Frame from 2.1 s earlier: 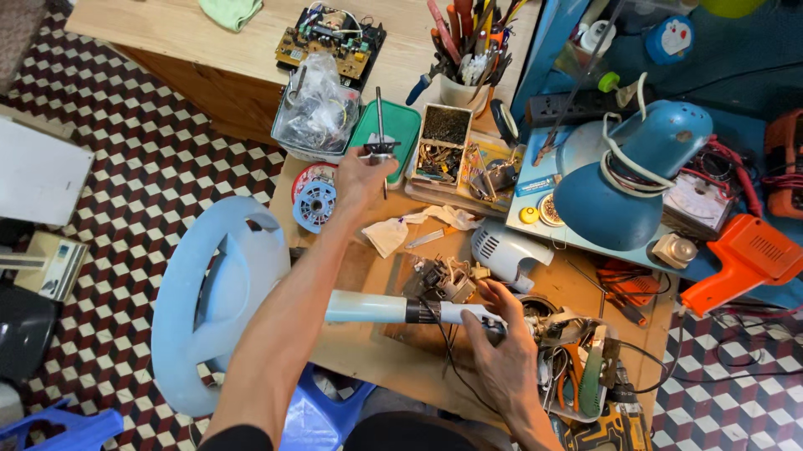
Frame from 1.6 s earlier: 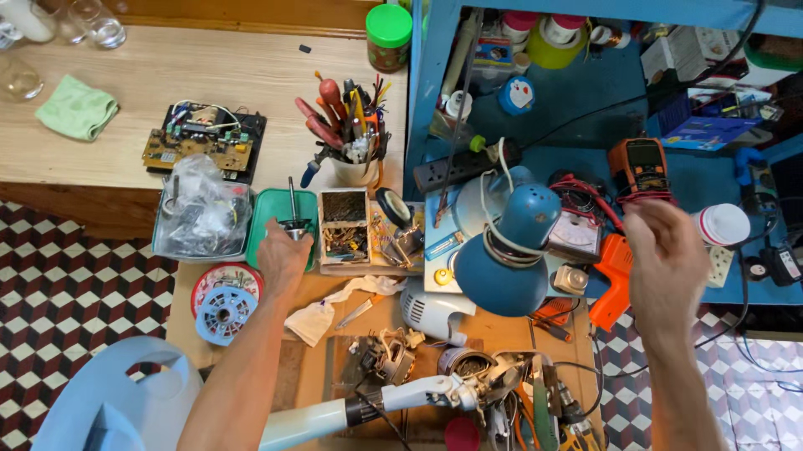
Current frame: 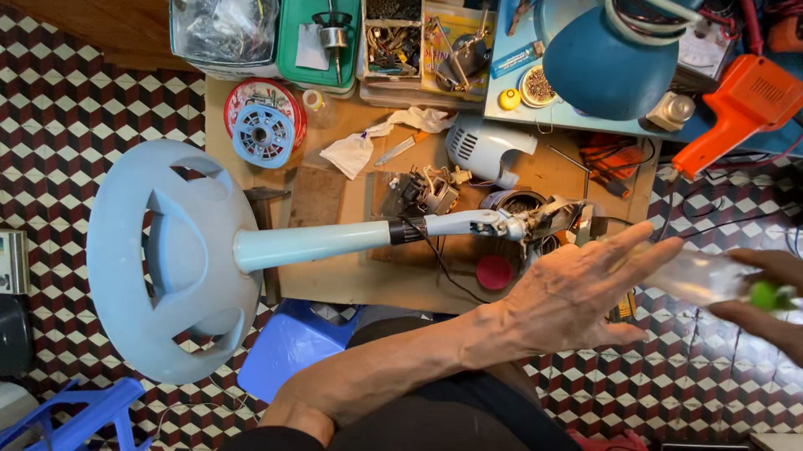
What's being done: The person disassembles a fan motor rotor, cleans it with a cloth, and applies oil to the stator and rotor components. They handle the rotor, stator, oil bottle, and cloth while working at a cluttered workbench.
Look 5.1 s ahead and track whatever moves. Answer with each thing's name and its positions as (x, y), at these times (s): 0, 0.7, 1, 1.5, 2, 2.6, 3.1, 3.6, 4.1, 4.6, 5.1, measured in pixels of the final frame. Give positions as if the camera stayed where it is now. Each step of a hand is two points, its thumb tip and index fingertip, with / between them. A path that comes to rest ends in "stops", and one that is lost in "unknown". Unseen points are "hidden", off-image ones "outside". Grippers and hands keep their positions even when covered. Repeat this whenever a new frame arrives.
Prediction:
clear oil bottle with green cap: (703, 279) (587, 317) (624, 293) (644, 288) (639, 279) (642, 250) (598, 214) (580, 195) (569, 187) stops
motor stator with copper windings: (432, 193) (432, 193) (432, 193) (447, 180) (448, 167) (488, 172) (488, 177) (484, 176) stops
left hand: (641, 340)/(666, 248) (597, 354)/(601, 292) (466, 195)/(441, 138) (466, 203)/(422, 150) (467, 189)/(429, 141) (477, 160)/(467, 133) (479, 163)/(467, 145) (475, 162)/(465, 149) stops
right hand: (710, 306)/(733, 262) (610, 312)/(578, 275) (647, 304)/(620, 273) (677, 299)/(647, 268) (672, 295)/(646, 268) (648, 273)/(684, 265) (564, 220)/(636, 209) (544, 201)/(614, 184) (531, 195)/(600, 173) stops

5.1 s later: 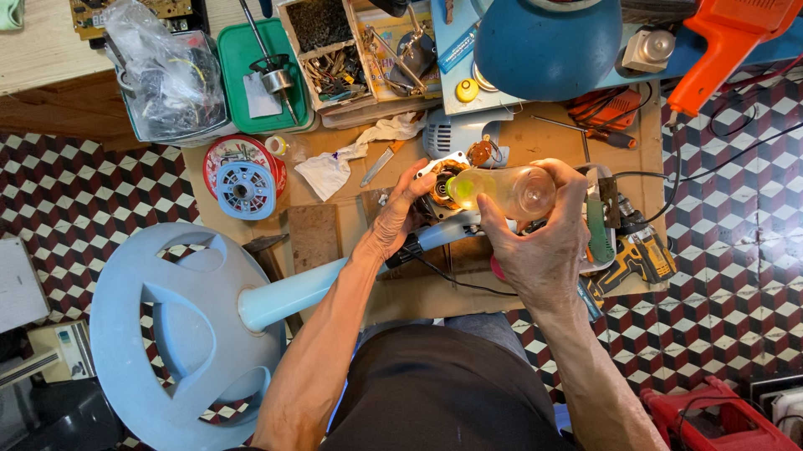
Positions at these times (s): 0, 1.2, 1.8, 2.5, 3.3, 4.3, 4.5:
right hand: (480, 202)/(540, 167) (480, 198)/(538, 163) (480, 201)/(535, 166) (479, 198)/(534, 163) (472, 195)/(526, 159) (478, 188)/(533, 159) (479, 187)/(534, 158)

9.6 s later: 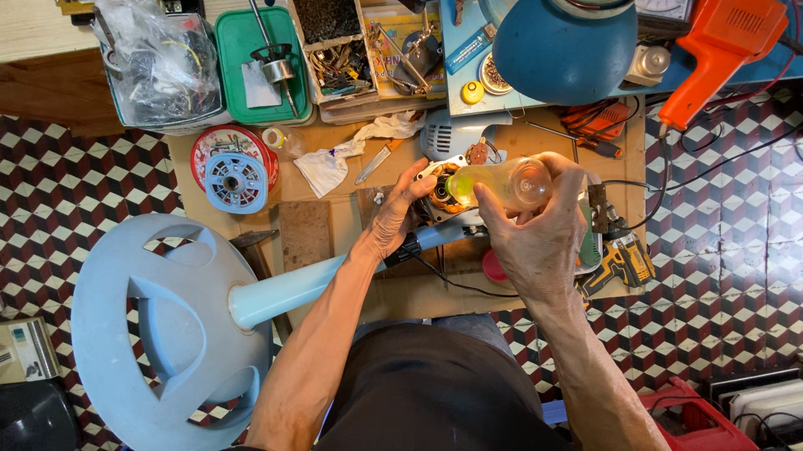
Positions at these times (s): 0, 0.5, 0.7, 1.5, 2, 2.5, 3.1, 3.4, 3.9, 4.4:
clear oil bottle with green cap: (502, 184) (505, 186) (502, 188) (574, 204) (657, 281) (653, 261) (645, 253) (640, 248) stops
right hand: (478, 190)/(536, 162) (480, 194)/(538, 164) (478, 195)/(538, 165) (573, 200)/(639, 193) (681, 293)/(704, 297) (647, 260)/(692, 267) (628, 252)/(681, 256) (621, 246)/(676, 247) (627, 246)/(676, 248) (650, 246)/(683, 252)

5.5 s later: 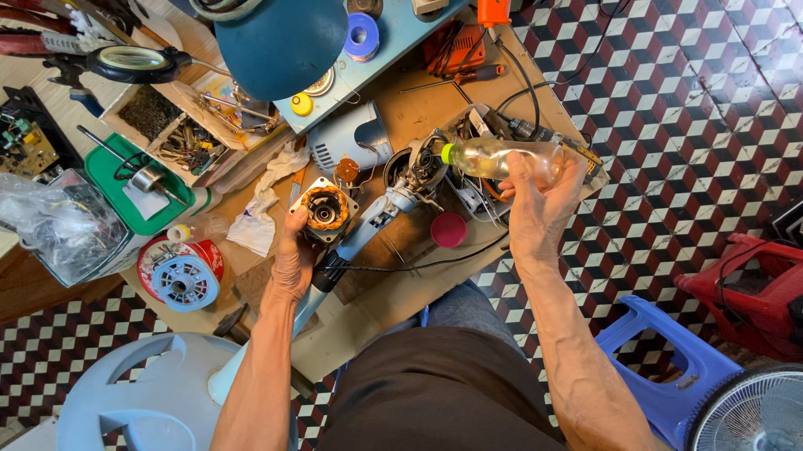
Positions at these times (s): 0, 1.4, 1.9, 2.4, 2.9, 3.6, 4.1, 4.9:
right hand: (515, 156)/(545, 151) (519, 164)/(544, 162) (510, 168)/(542, 161) (504, 170)/(542, 161) (500, 173)/(539, 163) (510, 170)/(543, 161) stops

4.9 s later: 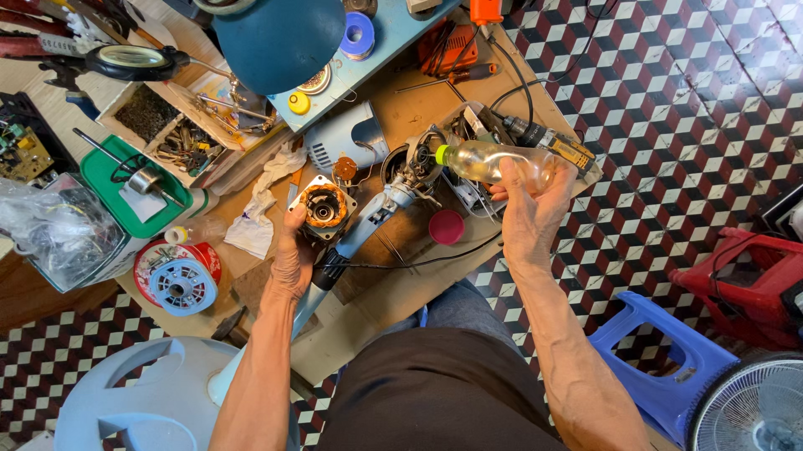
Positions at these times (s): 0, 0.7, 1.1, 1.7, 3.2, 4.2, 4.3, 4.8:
clear oil bottle with green cap: (499, 164) (499, 168) (502, 166) (504, 162) (497, 164) (340, 192) (331, 188) (313, 184)
right hand: (508, 163)/(539, 151) (508, 164)/(542, 153) (501, 165)/(538, 156) (502, 160)/(544, 150) (487, 167)/(537, 152) (330, 203)/(362, 162) (320, 201)/(351, 159) (298, 198)/(325, 153)

